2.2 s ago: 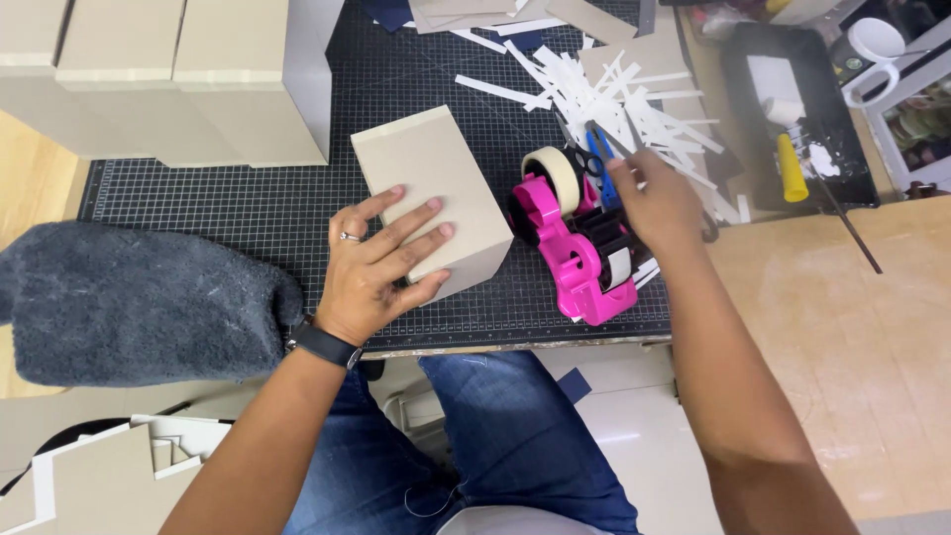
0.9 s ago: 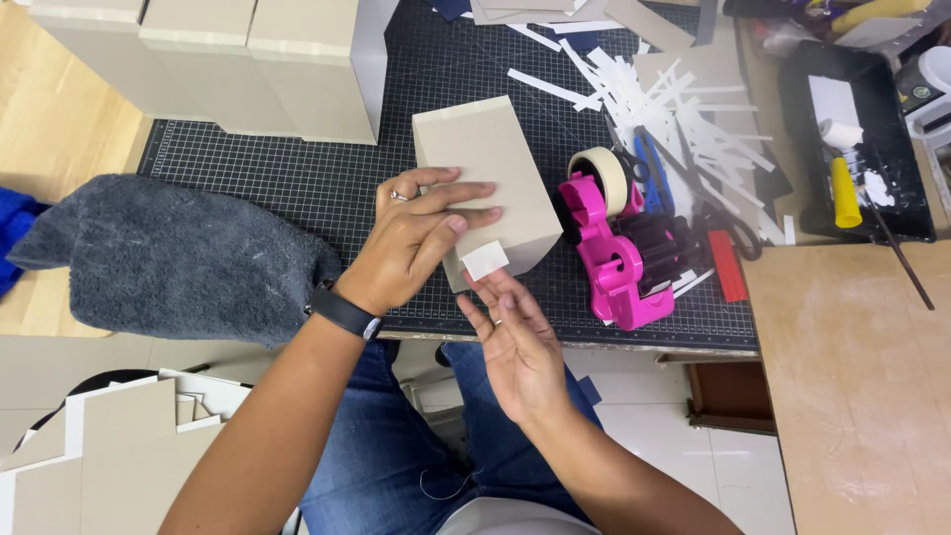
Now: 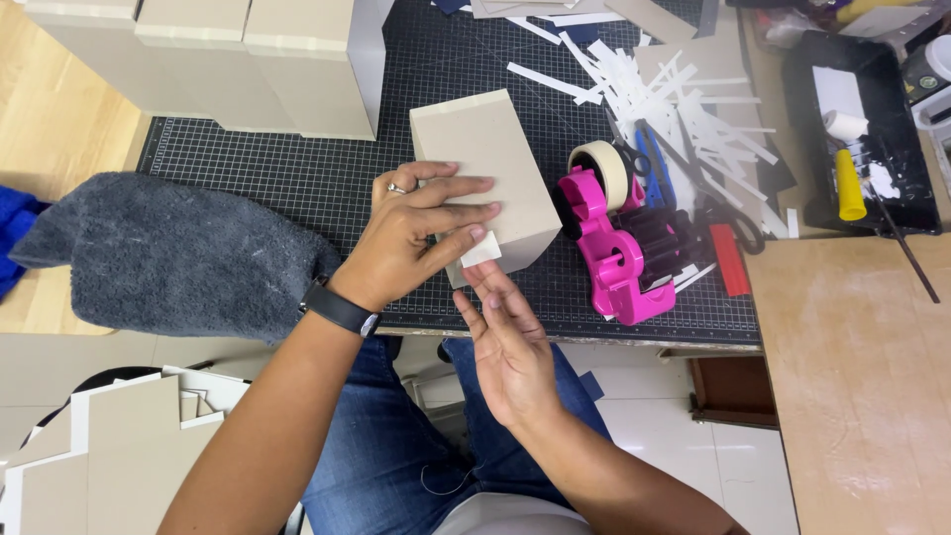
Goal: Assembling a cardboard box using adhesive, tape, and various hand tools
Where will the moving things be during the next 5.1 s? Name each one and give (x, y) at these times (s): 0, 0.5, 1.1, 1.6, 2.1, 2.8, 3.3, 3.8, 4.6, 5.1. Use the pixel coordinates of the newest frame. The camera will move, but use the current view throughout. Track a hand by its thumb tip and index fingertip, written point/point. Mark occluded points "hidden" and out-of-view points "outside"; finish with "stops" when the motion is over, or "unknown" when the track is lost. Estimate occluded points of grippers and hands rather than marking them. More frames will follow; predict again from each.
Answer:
small piece of masking tape: hidden hidden hidden hidden hidden hidden (656, 247) (653, 251) (544, 209) (544, 208)
left hand: (484, 230)/(495, 217) (491, 240)/(496, 217) (490, 235)/(500, 216) (492, 248)/(500, 216) (499, 251)/(501, 216) (505, 250)/(500, 220) (510, 279)/(506, 219) (461, 150)/(447, 99) (537, 201)/(560, 176) (535, 204)/(561, 196)
right hand: (491, 301)/(485, 259) (489, 292)/(485, 261) (483, 256)/(481, 266) (481, 254)/(482, 272) (575, 290)/(573, 290) (685, 196)/(660, 202) (664, 171)/(672, 183) (668, 248)/(672, 244) (585, 224)/(570, 210) (575, 222)/(562, 211)

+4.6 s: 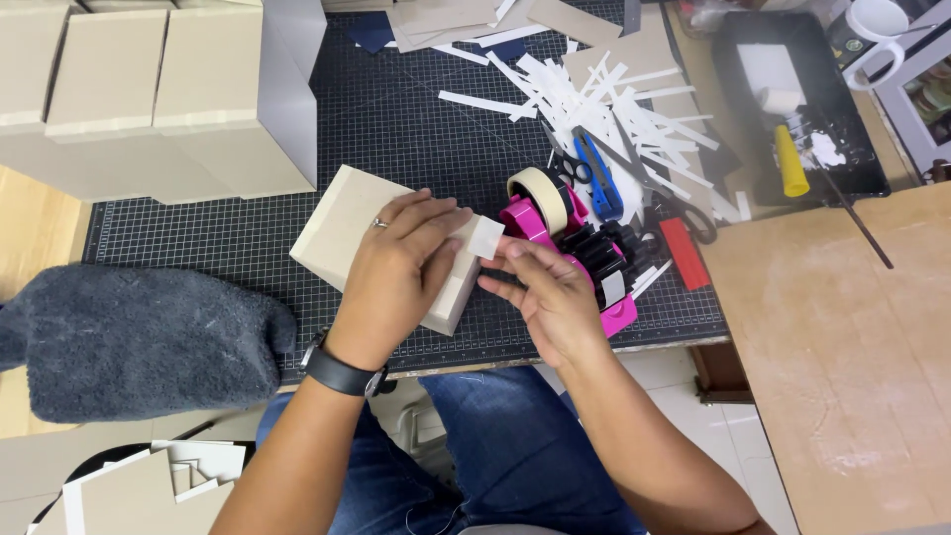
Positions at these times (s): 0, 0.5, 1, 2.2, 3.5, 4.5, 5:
small piece of masking tape: (612, 288) (612, 288) (612, 288) (612, 288) (612, 288) (586, 295) (475, 263)
left hand: (454, 240)/(472, 212) (452, 244)/(477, 232) (467, 250)/(481, 221) (479, 254)/(472, 239) (481, 258)/(472, 243) (442, 258)/(457, 244) (437, 250)/(453, 241)
right hand: (514, 251)/(499, 239) (505, 250)/(493, 240) (503, 244)/(489, 236) (489, 228)/(479, 221) (493, 220)/(480, 213) (604, 301)/(598, 296) (503, 271)/(489, 259)

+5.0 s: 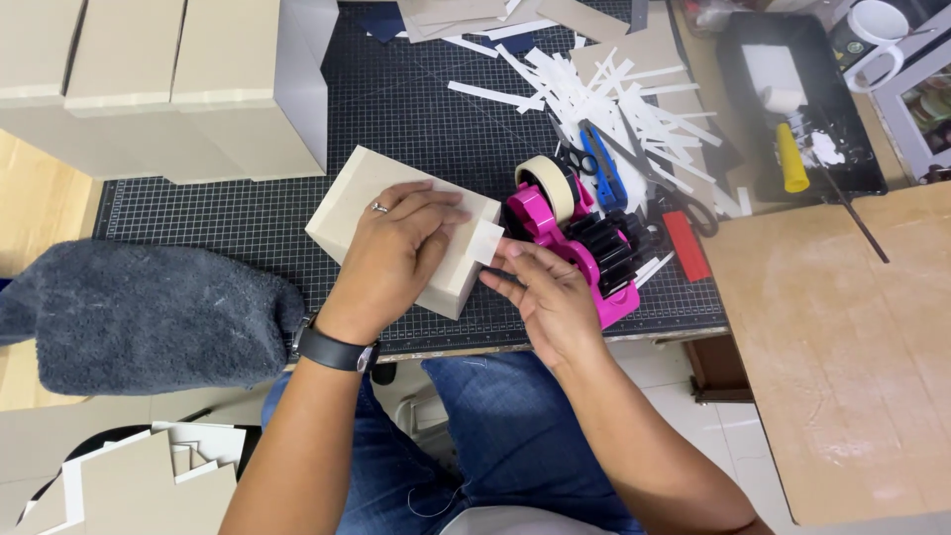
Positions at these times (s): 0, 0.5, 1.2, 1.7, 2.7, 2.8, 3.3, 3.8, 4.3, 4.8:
red plastic scraper: (687, 245) (687, 245) (687, 245) (687, 245) (673, 234) (675, 231) (688, 230) (482, 225) (460, 236) (559, 200)
left hand: (450, 227)/(466, 219) (468, 240)/(471, 220) (482, 217)/(465, 217) (488, 232)/(469, 226) (475, 278)/(469, 228) (501, 277)/(469, 229) (472, 283)/(476, 240) (476, 288)/(415, 212) (472, 292)/(399, 216) (456, 249)/(489, 161)
right hand: (513, 250)/(499, 239) (504, 254)/(493, 242) (501, 247)/(494, 247) (488, 240)/(495, 251) (664, 241)/(693, 231) (659, 241)/(688, 231) (676, 249)/(701, 236) (491, 241)/(480, 192) (478, 251)/(450, 215) (547, 214)/(564, 161)

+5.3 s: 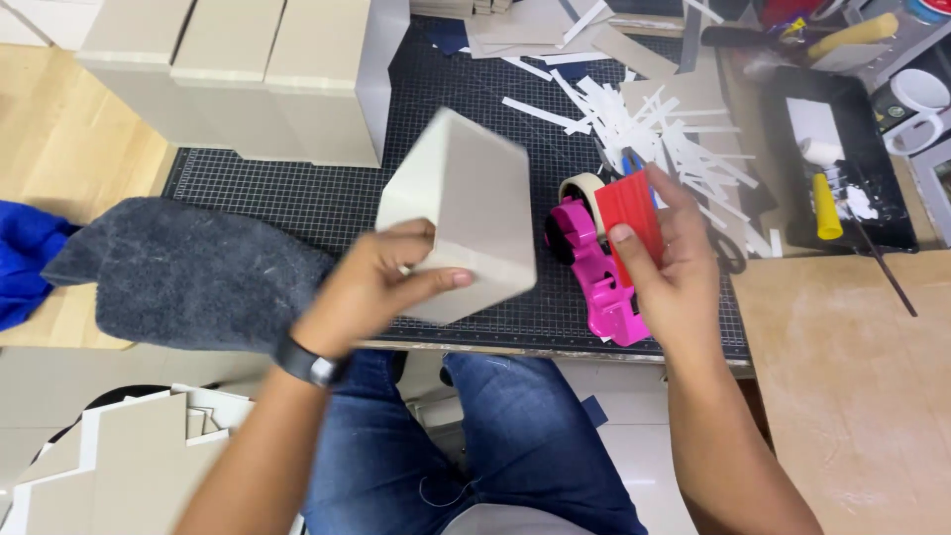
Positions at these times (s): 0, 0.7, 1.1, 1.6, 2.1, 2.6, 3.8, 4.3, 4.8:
beige open cardboard box: (458, 217) (446, 222) (443, 224) (445, 222) (456, 225) (459, 225) (451, 221) (458, 222) (456, 247)
red plastic scraper: (630, 223) (500, 265) (502, 255) (524, 245) (576, 221) (494, 281) (520, 251) (582, 211) (472, 261)
left hand: (473, 280)/(463, 283) (492, 294)/(489, 311) (496, 294)/(485, 321) (497, 295)/(475, 330) (497, 297)/(472, 330) (498, 299)/(482, 329) (504, 294)/(486, 324) (502, 295)/(481, 328) (476, 287)/(487, 273)
right hand: (622, 230)/(658, 170) (497, 287)/(496, 233) (504, 280)/(501, 223) (525, 263)/(523, 212) (571, 238)/(580, 189) (497, 304)/(497, 250) (523, 272)/(523, 217) (578, 227)/(589, 178) (487, 278)/(488, 239)

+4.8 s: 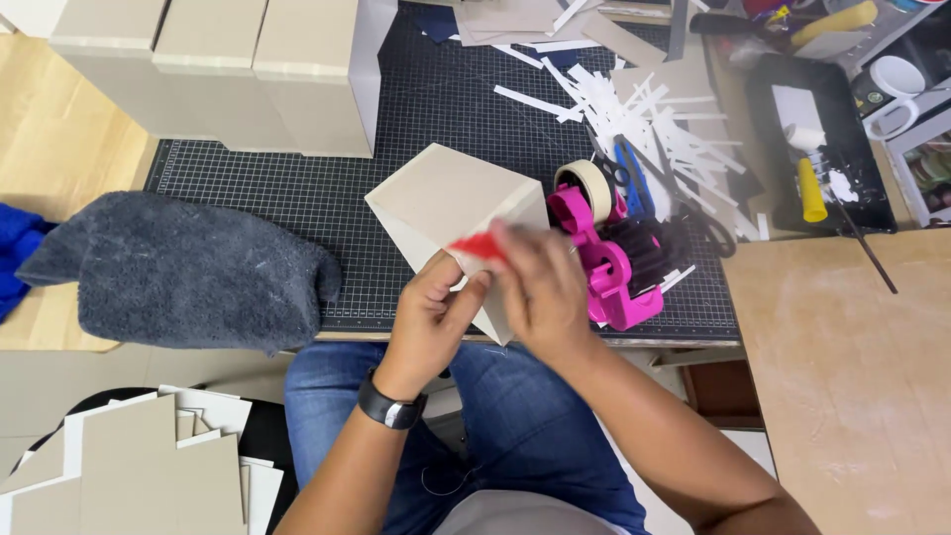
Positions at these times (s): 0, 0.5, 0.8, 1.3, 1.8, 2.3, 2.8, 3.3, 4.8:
beige open cardboard box: (461, 235) (477, 235) (453, 229) (431, 234) (427, 249) (434, 247) (435, 250) (436, 248) (416, 270)
red plastic scraper: (481, 248) (588, 162) (752, 219) (726, 251) (726, 251) (726, 251) (717, 236) (719, 234) hidden
large black-handled scissors: (687, 202) (687, 202) (687, 202) (687, 202) (687, 202) (687, 202) (687, 202) (687, 202) (669, 257)
left hand: (483, 274)/(492, 260) (474, 281)/(481, 266) (474, 282)/(479, 290) (461, 281)/(465, 261) (464, 248)/(457, 227) (480, 308)/(499, 305) (441, 317)/(442, 293) (426, 317)/(404, 272) (404, 284)/(379, 273)
right hand: (495, 265)/(497, 225) (579, 172)/(609, 126) (743, 233)/(796, 202) (555, 286)/(599, 230) (456, 324)/(516, 240) (698, 253)/(695, 254) (693, 239)/(735, 220) (726, 232)/(733, 221) (656, 329)/(665, 284)

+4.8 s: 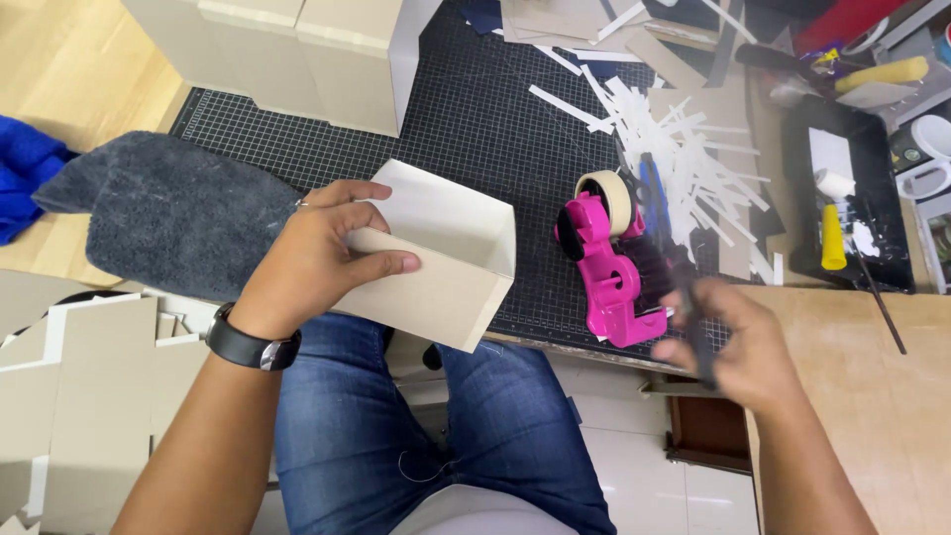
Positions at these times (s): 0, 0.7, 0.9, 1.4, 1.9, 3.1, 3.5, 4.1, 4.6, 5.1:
beige open cardboard box: (425, 256) (432, 255) (435, 256) (436, 254) (434, 256) (434, 257) (433, 254) (438, 239) stops
large black-handled scissors: (682, 282) (558, 296) (556, 297) (550, 304) (553, 298) (546, 306) (558, 293) (594, 283) (611, 289) (566, 316)
left hand: (411, 268)/(388, 253) (412, 272)/(388, 257) (413, 275)/(392, 260) (413, 277)/(392, 261) (410, 275)/(388, 261) (408, 277)/(384, 260) (408, 280)/(382, 266) (431, 316)/(419, 269) (493, 316)/(486, 320) (421, 316)/(404, 249)
right hand: (657, 353)/(673, 309) (585, 370)/(626, 300) (584, 368)/(623, 293) (578, 366)/(627, 320) (584, 361)/(627, 295) (572, 362)/(624, 317) (577, 350)/(627, 318) (603, 346)/(651, 298) (615, 354)/(665, 311) (592, 360)/(624, 315)

